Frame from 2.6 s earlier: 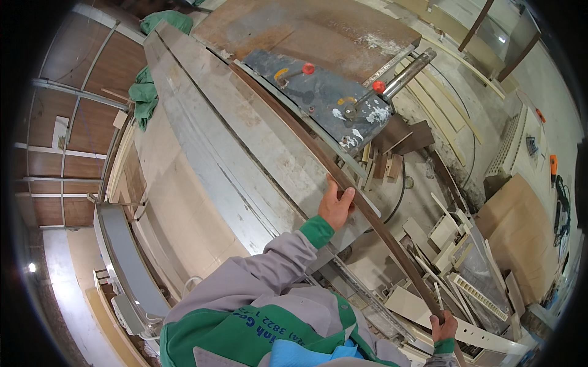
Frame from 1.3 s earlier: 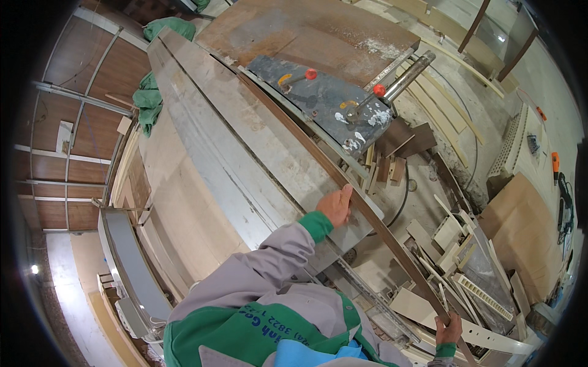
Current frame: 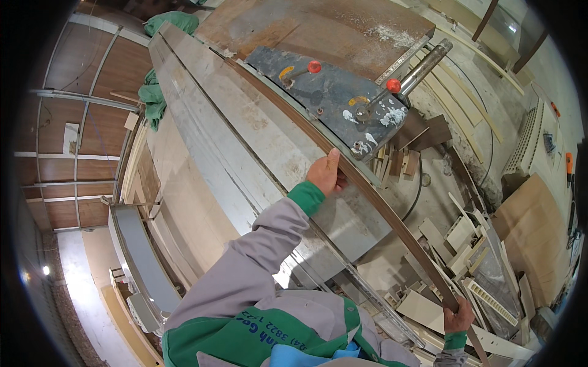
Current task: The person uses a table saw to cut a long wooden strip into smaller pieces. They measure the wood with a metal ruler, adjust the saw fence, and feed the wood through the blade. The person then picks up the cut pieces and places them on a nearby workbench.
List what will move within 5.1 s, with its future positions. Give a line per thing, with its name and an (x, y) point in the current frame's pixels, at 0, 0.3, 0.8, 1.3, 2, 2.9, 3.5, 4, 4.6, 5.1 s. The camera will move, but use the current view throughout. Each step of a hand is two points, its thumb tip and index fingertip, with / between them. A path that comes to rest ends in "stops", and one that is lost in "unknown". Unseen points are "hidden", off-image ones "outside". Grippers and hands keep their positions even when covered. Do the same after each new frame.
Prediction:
long brown wooden strip: (356, 180) (354, 173) (356, 173) (356, 170) (354, 168) (346, 157) (339, 148) (340, 149) (333, 142) (327, 134)
left hand: (334, 147)/(347, 170) (331, 141)/(343, 162) (326, 135)/(338, 156) (324, 129)/(333, 150) (319, 123)/(327, 148) (304, 109)/(311, 129) (289, 96)/(296, 114) (297, 105)/(305, 120) (295, 102)/(306, 120) (288, 95)/(296, 110)
right hand: (446, 307)/(457, 298) (444, 302)/(454, 294) (439, 298)/(452, 288) (438, 293)/(450, 282) (434, 286)/(447, 281) (427, 271)/(440, 268) (416, 253)/(429, 253) (411, 239)/(424, 242) (437, 286)/(446, 279) (436, 278)/(447, 271)

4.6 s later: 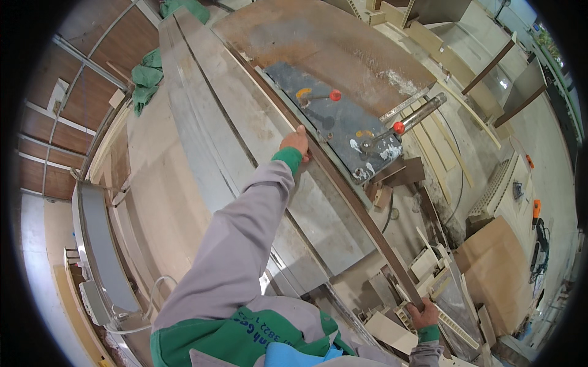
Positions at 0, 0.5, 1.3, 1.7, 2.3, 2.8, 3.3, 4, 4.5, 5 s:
long brown wooden strip: (329, 168) (324, 160) (318, 156) (318, 151) (328, 165) (362, 212) (354, 287) (277, 233) (236, 198) (236, 198)
left hand: (300, 124)/(304, 143) (294, 116)/(296, 132) (287, 108)/(291, 124) (290, 106)/(287, 119) (302, 123)/(303, 135) (346, 176)/(342, 185) (369, 296)/(369, 299) (234, 229)/(244, 223) (195, 276)/(195, 279) (232, 255)/(238, 257)
right hand: (408, 306)/(415, 300) (406, 299)/(416, 294) (401, 291)/(411, 286) (404, 289)/(415, 286) (410, 306)/(421, 303) (429, 336)/(437, 331) outside (361, 349)/(373, 343) (310, 283)/(321, 271) (256, 202)/(262, 182)

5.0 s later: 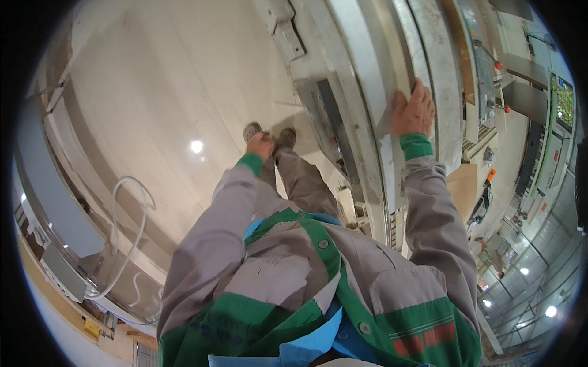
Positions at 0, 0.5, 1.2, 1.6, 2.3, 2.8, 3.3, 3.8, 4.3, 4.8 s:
long brown wooden strip: (402, 92) (402, 92) (402, 92) (402, 92) (362, 15) outside outside outside outside (411, 82)
left hand: (267, 137)/(271, 139) (310, 95)/(318, 106) (239, 114)/(230, 117) (168, 150)/(171, 156) outside unknown
right hand: (399, 94)/(420, 80) (408, 104)/(427, 90) (396, 99)/(413, 84) (397, 105)/(410, 90) (393, 116)/(406, 105) outside outside outside outside (392, 102)/(410, 109)

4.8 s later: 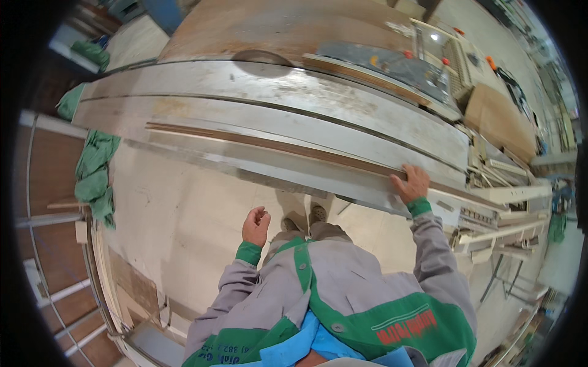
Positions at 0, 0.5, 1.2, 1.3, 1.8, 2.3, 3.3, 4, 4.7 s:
left hand: (266, 214)/(262, 208) (302, 227)/(298, 219) (401, 117)/(397, 107) (403, 80)/(397, 70) (393, 60)/(382, 56) (393, 62)/(381, 58) (397, 61)/(387, 60) (399, 53)/(388, 54) (400, 43)/(388, 44)
right hand: (394, 178)/(406, 166) (425, 115)/(441, 114) (421, 91)/(438, 85) (434, 94)/(440, 90) (451, 58)/(448, 59) (469, 72)/(463, 71) (453, 91)/(456, 87) (440, 93)/(445, 93) (439, 81)/(444, 84)

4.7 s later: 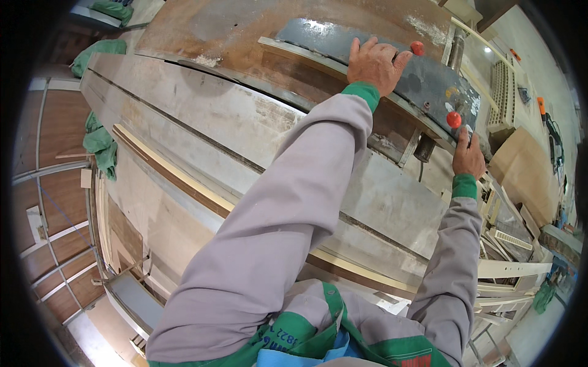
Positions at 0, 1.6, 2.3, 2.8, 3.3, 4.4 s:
gray metal saw fence with red-knobbed levers: (388, 72) (405, 77) (424, 92) (424, 93) (428, 91) (431, 89)
left hand: (409, 56)/(394, 52) (275, 235)/(274, 216) (380, 138)/(363, 115) (389, 44)/(372, 27) (391, 43)/(380, 36) (389, 41)/(375, 35)
right hand: (462, 129)/(471, 131) (435, 139)/(462, 134) (434, 147)/(458, 144) (435, 141)/(461, 140) (436, 141)/(462, 140) (445, 144)/(460, 136)

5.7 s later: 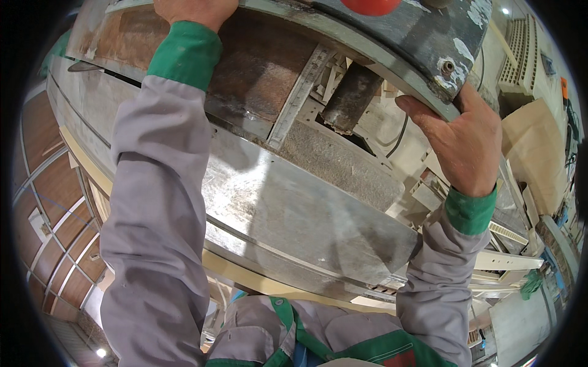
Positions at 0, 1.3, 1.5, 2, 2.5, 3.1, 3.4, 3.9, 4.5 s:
gray metal saw fence with red-knobbed levers: (331, 9) outside outside outside outside outside hidden hidden hidden
left hand: outside outside outside outside (161, 219)/(129, 191) (244, 278)/(255, 276) (188, 275)/(191, 267) (180, 286)/(183, 282) (179, 302)/(182, 302)
right hand: (402, 103)/(435, 87) outside outside (494, 96)/(491, 86) (407, 281)/(410, 276) (149, 316)/(151, 307) (135, 285)/(135, 279) (129, 266)/(131, 262) (145, 246)/(146, 239)

